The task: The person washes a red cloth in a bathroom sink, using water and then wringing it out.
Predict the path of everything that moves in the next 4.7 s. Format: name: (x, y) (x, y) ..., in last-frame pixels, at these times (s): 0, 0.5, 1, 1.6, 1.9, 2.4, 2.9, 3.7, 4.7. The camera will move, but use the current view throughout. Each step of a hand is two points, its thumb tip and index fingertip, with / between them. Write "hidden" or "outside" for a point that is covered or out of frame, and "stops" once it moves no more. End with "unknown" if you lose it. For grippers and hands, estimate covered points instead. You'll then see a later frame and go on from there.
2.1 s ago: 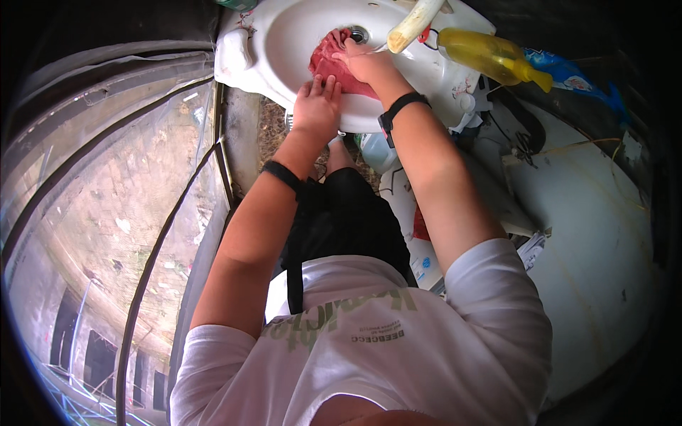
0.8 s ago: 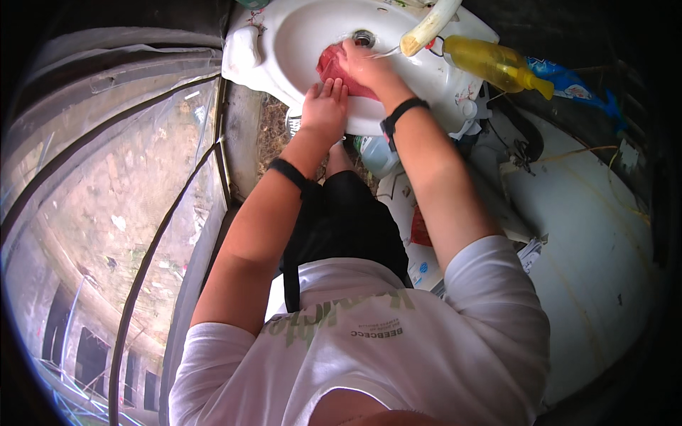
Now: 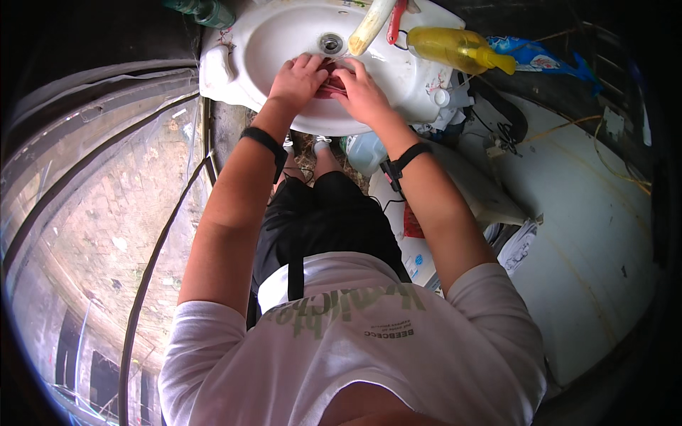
red cloth: (331, 81) (325, 74) (322, 80) (316, 74) (297, 75) (305, 73) (310, 75) (329, 84) (298, 81)
left hand: (314, 80)/(319, 71) (302, 77)/(300, 72) (309, 80)/(319, 68) (321, 120)/(316, 92) (336, 123)/(320, 94) (340, 117)/(320, 86) (336, 109)/(320, 84) (319, 87)/(321, 74) (322, 108)/(318, 100)
right hand: (337, 90)/(338, 72) (324, 88)/(322, 77) (333, 76)/(327, 67) (329, 61)/(344, 51) (293, 70)/(314, 57) (305, 61)/(319, 60) (315, 57)/(325, 54) (345, 97)/(340, 80) (295, 69)/(311, 64)

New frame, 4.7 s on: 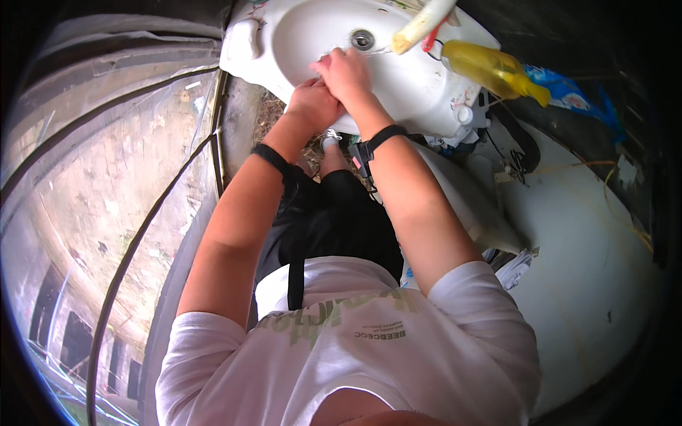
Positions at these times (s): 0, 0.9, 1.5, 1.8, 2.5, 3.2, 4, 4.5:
red cloth: (321, 71) (357, 74) (349, 77) (347, 74) (355, 79) (354, 80) (369, 79) (371, 72)
left hand: (341, 103)/(338, 94) (342, 74)/(346, 53) (337, 80)/(342, 58) (339, 92)/(350, 61) (333, 87)/(342, 73) (338, 106)/(338, 84) (351, 76)/(342, 62) (371, 97)/(362, 54)
right hand: (320, 58)/(337, 57) (360, 79)/(367, 56) (351, 83)/(354, 68) (348, 84)/(352, 65) (371, 104)/(372, 91) (368, 101)/(375, 88) (375, 65)/(367, 66) (378, 71)/(371, 62)

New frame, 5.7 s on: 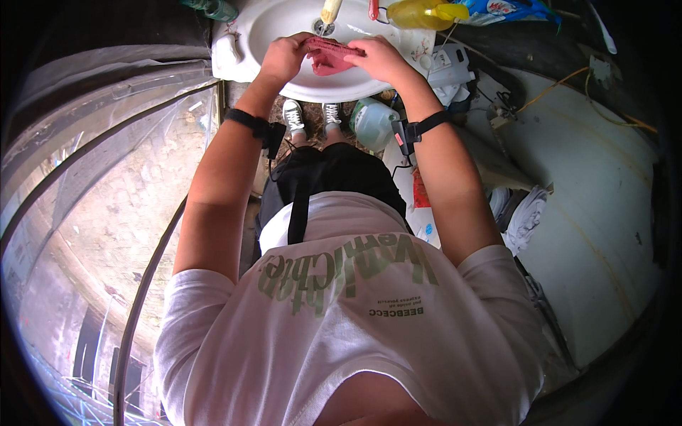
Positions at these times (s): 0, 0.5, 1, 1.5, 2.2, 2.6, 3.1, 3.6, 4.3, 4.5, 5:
red cloth: (330, 55) (332, 53) (339, 48) (339, 37) (326, 47) (325, 62) (327, 55) (309, 61) (310, 59) (295, 56) (319, 55)
left hand: (312, 43)/(314, 35) (337, 60)/(336, 44) (311, 42)/(312, 40) (311, 22)/(307, 24) (291, 47)/(291, 37) (308, 78)/(305, 62) (305, 56)/(299, 37) (337, 100)/(323, 75) (313, 90)/(317, 69) (313, 88)/(316, 70) (311, 97)/(312, 60)
right hand: (347, 56)/(348, 47) (337, 54)/(334, 47) (361, 46)/(364, 42) (365, 35)/(365, 27) (357, 44)/(357, 40) (348, 62)/(352, 62) (347, 52)/(350, 38) (307, 51)/(312, 29) (306, 44)/(318, 42) (299, 56)/(312, 49) (328, 52)/(335, 35)

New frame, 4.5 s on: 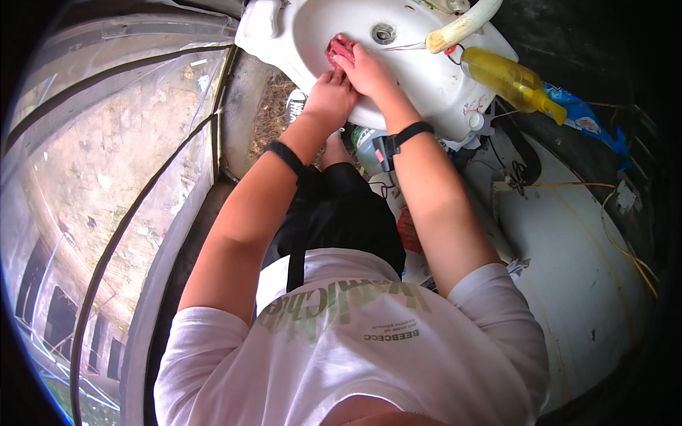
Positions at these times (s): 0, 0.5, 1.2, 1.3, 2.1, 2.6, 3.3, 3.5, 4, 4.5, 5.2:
red cloth: (340, 51) (367, 61) (352, 55) (345, 49) (349, 60) (339, 52) (354, 54) (339, 57) (343, 55) (353, 56) (367, 63)
right hand: (344, 53)/(359, 49) (377, 62)/(392, 46) (361, 46)/(368, 40) (347, 56)/(361, 49) (351, 41)/(365, 45) (345, 51)/(358, 50) (357, 46)/(371, 45) (346, 57)/(359, 55) (347, 58)/(360, 55) (355, 47)/(371, 45) (364, 33)/(377, 27)

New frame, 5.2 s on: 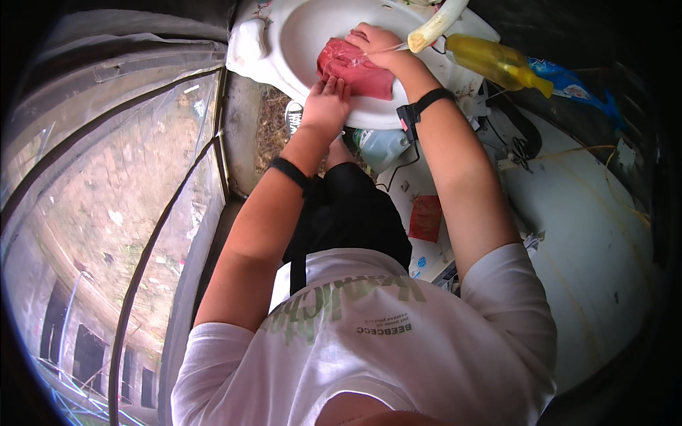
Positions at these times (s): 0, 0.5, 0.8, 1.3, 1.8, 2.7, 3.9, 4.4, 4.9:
red cloth: (355, 68) (355, 68) (356, 67) (356, 65) (357, 66) (357, 77) (368, 64) (330, 67) (340, 60)
left hand: (340, 106)/(345, 85) (337, 110)/(343, 88) (342, 108)/(346, 87) (343, 107)/(354, 82) (341, 110)/(354, 82) (347, 119)/(349, 91) (337, 75)/(337, 64) (347, 100)/(339, 85) (350, 96)/(345, 76)
right hand: (346, 39)/(357, 31) (369, 51)/(375, 39) (376, 56)/(384, 47) (382, 54)/(391, 53) (366, 71)/(379, 79) (365, 114)/(369, 87) (366, 54)/(382, 57) (333, 54)/(345, 50) (348, 47)/(356, 45)

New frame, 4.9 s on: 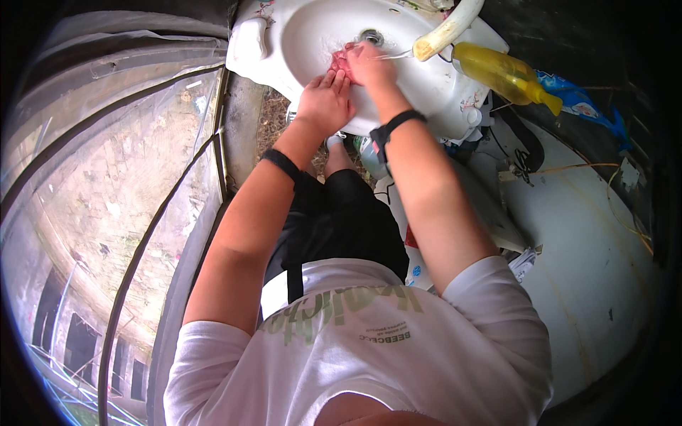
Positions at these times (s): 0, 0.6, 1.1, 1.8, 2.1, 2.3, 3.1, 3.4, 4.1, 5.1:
red cloth: (340, 64) (334, 61) (337, 66) (358, 69) (367, 87) (359, 80) (361, 70) (365, 75) (355, 69) (362, 65)
red faucet handle: (457, 39) (457, 39) (457, 39) (457, 39) (457, 39) (457, 39) (457, 39) (457, 4) (447, 27) (447, 27)
left hand: (349, 100)/(344, 80) (346, 105)/(341, 85) (349, 103)/(344, 81) (350, 87)/(348, 59) (348, 89)/(359, 66) (347, 81)/(355, 60) (351, 84)/(351, 58) (346, 91)/(343, 65) (359, 70)/(353, 68) (353, 78)/(356, 66)
right hand: (349, 51)/(356, 49) (335, 58)/(345, 56) (344, 53)/(357, 52) (353, 75)/(362, 68) (373, 98)/(371, 71) (371, 91)/(370, 71) (366, 76)/(369, 59) (409, 17)/(432, 6) (366, 84)/(379, 43) (369, 79)/(376, 53)

